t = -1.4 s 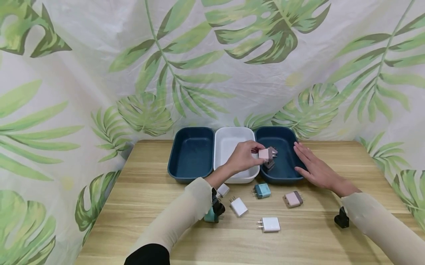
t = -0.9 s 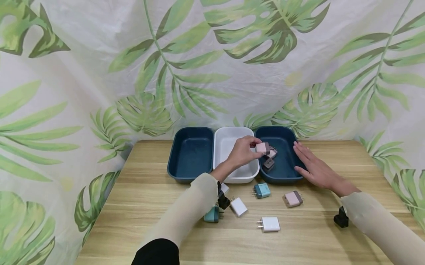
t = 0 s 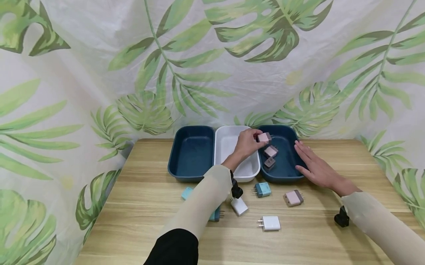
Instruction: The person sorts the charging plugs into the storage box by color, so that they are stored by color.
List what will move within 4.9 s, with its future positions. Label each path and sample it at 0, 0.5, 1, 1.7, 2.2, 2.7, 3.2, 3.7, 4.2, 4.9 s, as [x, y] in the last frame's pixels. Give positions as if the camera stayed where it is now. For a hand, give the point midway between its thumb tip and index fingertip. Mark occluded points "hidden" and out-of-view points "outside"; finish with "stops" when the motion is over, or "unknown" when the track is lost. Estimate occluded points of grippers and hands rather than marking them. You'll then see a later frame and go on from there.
left hand: [255, 138] [257, 136] [257, 135] [257, 135] [261, 138] [262, 144] [265, 154] [273, 167] [280, 183] [287, 193]

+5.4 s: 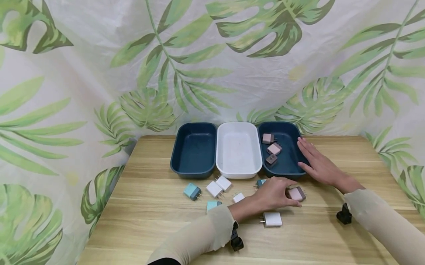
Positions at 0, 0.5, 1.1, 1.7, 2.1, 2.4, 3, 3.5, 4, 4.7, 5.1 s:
pink charging plug: [297, 194] [296, 194] [297, 194] [297, 196] [297, 193] [294, 188] [288, 171] [284, 165] [283, 164] [273, 167] [273, 167]
left hand: [290, 193] [290, 194] [289, 194] [288, 194] [288, 192] [284, 187] [279, 170] [275, 163] stops

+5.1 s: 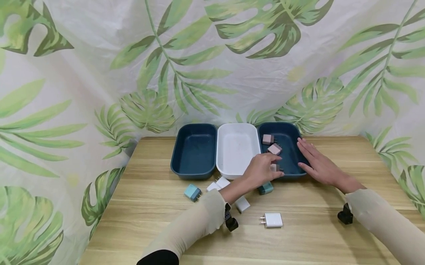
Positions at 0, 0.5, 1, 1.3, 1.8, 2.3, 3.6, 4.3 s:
left hand: [274, 166] [270, 168] [263, 177] [260, 184] [260, 196] [259, 202] [265, 219] [264, 219]
right hand: [288, 153] [288, 154] [283, 152] [275, 151] [261, 151] [251, 150] unknown

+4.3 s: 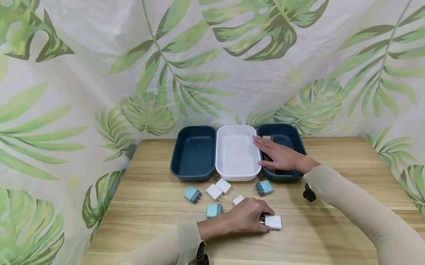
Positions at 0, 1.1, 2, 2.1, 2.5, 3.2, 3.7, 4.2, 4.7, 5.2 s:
white charging plug: [273, 222] [259, 197] [238, 162] [237, 159] [232, 152] [231, 144] [233, 143] [230, 149] stops
left hand: [264, 220] [251, 197] [230, 163] [228, 160] [224, 152] [223, 145] [225, 143] [225, 143] [223, 143] [220, 146]

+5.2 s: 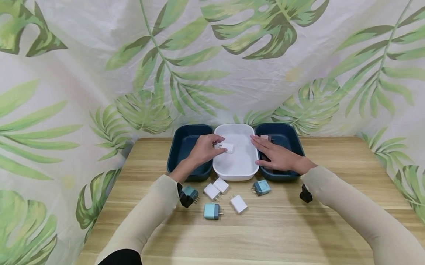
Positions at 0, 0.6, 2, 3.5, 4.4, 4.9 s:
left hand: [218, 145] [216, 153] [224, 190] [231, 201] stops

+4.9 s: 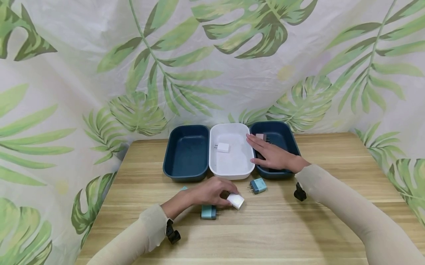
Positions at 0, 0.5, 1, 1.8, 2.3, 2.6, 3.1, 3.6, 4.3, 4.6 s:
white charging plug: [236, 200] [234, 192] [232, 173] [226, 152] [227, 152] [227, 153] [227, 156] stops
left hand: [227, 199] [225, 191] [223, 173] [217, 152] stops

